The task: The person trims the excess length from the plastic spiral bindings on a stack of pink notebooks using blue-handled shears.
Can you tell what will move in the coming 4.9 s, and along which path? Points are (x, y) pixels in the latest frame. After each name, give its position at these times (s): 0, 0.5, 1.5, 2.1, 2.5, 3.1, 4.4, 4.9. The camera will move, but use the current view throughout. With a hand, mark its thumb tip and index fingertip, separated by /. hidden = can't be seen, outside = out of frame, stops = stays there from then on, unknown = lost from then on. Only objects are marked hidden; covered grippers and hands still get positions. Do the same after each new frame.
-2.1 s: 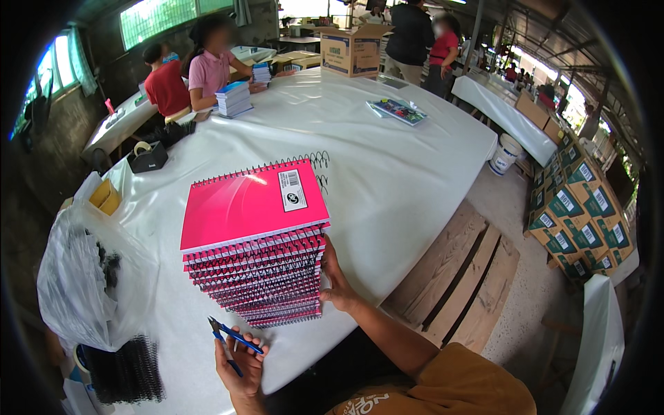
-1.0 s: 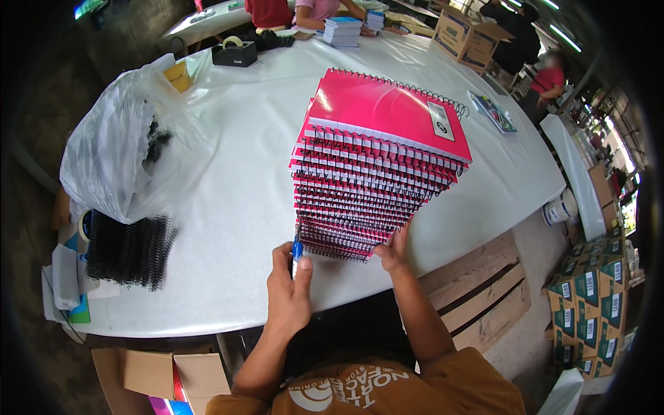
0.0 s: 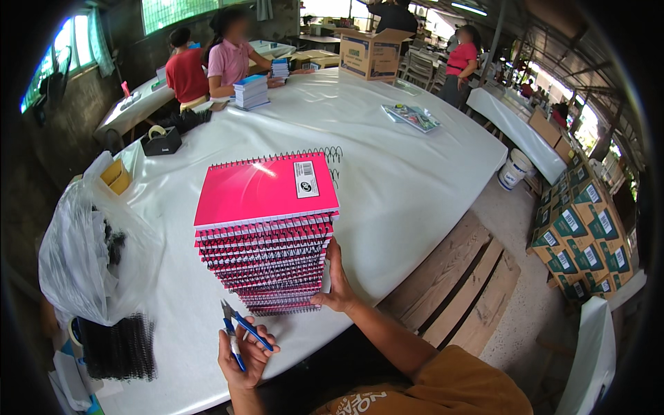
stack of pink spiral notebooks: (270, 232) (270, 233) (272, 232) (280, 228) (303, 216) (300, 216) (268, 229) (267, 232)
blue-handled shears: (239, 331) (233, 333) (234, 334) (244, 330) (262, 332) (261, 323) (252, 330) (254, 338)
left hand: (217, 331)/(250, 320) (216, 331)/(241, 321) (216, 332)/(241, 323) (225, 330)/(254, 318) (238, 332)/(281, 319) (248, 329)/(275, 318) (234, 334)/(264, 325) (234, 335)/(267, 327)
right hand: (310, 302)/(328, 234) (310, 302)/(328, 233) (311, 303)/(329, 235) (299, 314)/(318, 248) (311, 301)/(329, 252) (311, 302)/(323, 255) (296, 303)/(312, 248) (294, 306)/(313, 248)

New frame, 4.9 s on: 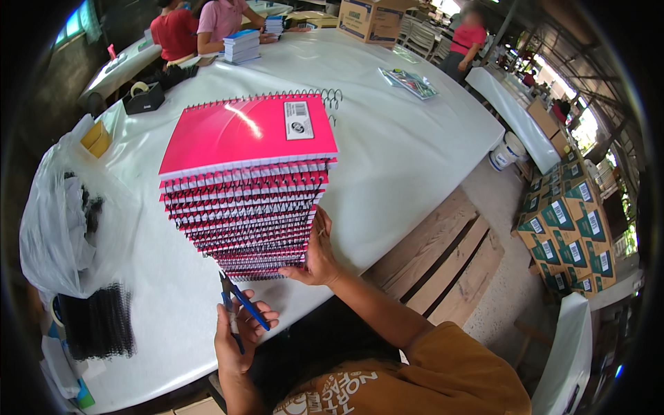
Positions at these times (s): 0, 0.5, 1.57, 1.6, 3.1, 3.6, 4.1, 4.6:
stack of pink spiral notebooks: (253, 187) (290, 168) (290, 167) (289, 168) (266, 184) (285, 173) (283, 171) (263, 183)
blue-handled shears: (236, 305) (241, 302) (241, 293) (243, 297) (241, 304) (241, 313) (240, 295) (238, 312)
left hand: (214, 303)/(250, 293) (218, 303)/(258, 289) (239, 301)/(254, 297) (236, 301)/(258, 297) (231, 304)/(253, 304) (221, 310)/(259, 301) (243, 301)/(246, 309) (216, 307)/(251, 307)
right hand: (279, 270)/(304, 207) (292, 263)/(318, 212) (287, 271)/(310, 214) (286, 272)/(310, 214) (277, 275)/(316, 216) (284, 278)/(334, 217) (282, 274)/(319, 218) (283, 279)/(311, 219)

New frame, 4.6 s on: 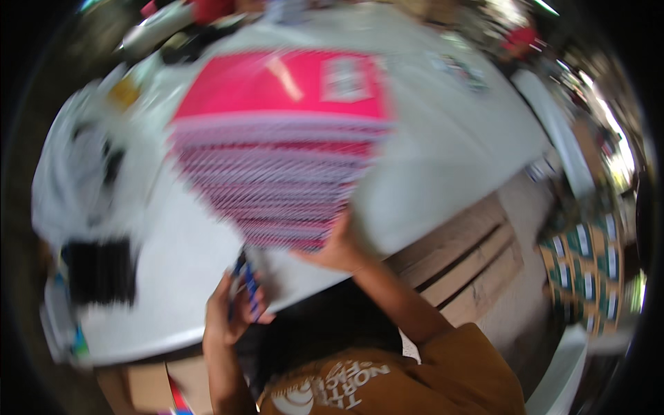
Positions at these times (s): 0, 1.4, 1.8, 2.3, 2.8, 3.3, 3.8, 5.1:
stack of pink spiral notebooks: (284, 147) (258, 145) (258, 146) (257, 143) (258, 143) (259, 143) (259, 144) hidden
blue-handled shears: (243, 280) hidden hidden (184, 201) stops
left hand: (221, 272)/(257, 276) (179, 191)/(189, 183) (183, 195)/(186, 182) (191, 196)/(189, 182) stops
right hand: (294, 251)/(332, 191) (280, 246)/(322, 203) stops

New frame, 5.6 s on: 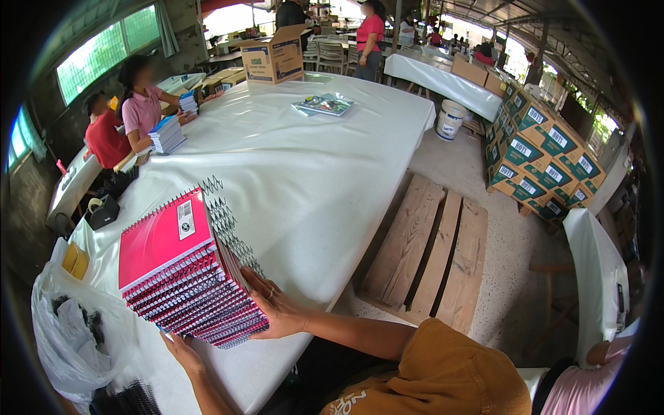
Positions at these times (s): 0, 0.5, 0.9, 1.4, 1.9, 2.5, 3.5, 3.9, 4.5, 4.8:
stack of pink spiral notebooks: hidden (190, 270) (190, 269) (188, 267) (229, 240) (226, 242) (219, 257) (220, 256) (222, 255) (221, 262)
blue-handled shears: (166, 332) (166, 332) (164, 330) (164, 328) (219, 373) (231, 372) (226, 361) (228, 377) stops

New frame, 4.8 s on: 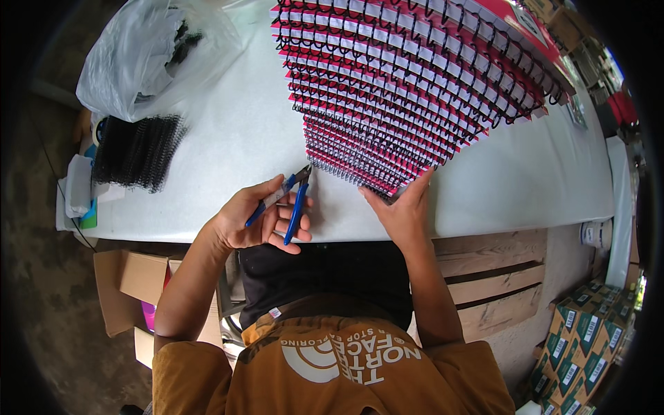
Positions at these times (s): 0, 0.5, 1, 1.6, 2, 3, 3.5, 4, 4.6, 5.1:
stack of pink spiral notebooks: (399, 88) (392, 90) (340, 68) (325, 63) (340, 70) (342, 41) (342, 41) (342, 41) (392, 66) (395, 53)
blue-handled shears: (288, 199) (299, 185) (232, 159) (223, 159) stops
left hand: (279, 172)/(312, 204) (299, 195)/(280, 195) (255, 158)/(235, 136) (286, 99)/(313, 97) (277, 69)/(310, 70) (107, 20)/outside unknown
right hand: (362, 192)/(429, 153) (360, 194)/(427, 152) (463, 77)/(433, 72) (390, 103)/(357, 88) (435, 109)/(422, 98) unknown

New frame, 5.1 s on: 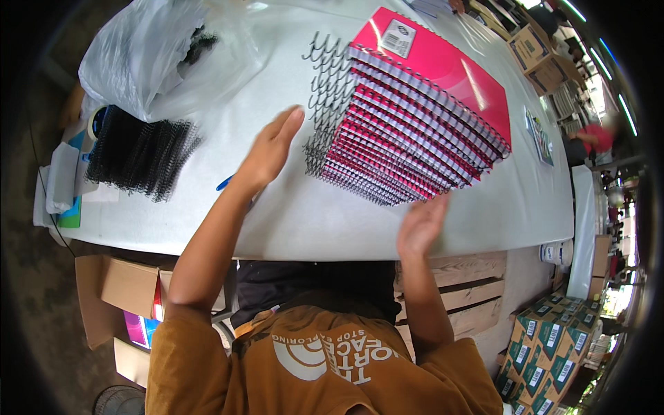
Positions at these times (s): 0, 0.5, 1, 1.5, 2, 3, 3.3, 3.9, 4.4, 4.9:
blue-handled shears: (225, 184) (280, 213) (324, 215) (323, 217) (315, 219) (319, 218) (316, 219) (321, 214) (322, 215) (310, 212)
left hand: (299, 118)/(295, 108) (277, 200)/(298, 202) (323, 194)/(346, 205) (324, 195)/(348, 212) (314, 195)/(339, 217) (316, 194)/(341, 214) (315, 198)/(340, 219) (316, 186)/(345, 207) (313, 190)/(346, 210) (300, 190)/(335, 210)
right hand: (447, 201)/(439, 178) (260, 161)/(266, 159) (324, 171)/(320, 159) (324, 165)/(320, 161) (323, 163)/(319, 161) (326, 159)/(318, 163) (320, 155)/(314, 160) (327, 157)/(319, 160) (323, 156)/(315, 158) (323, 151)/(314, 155)

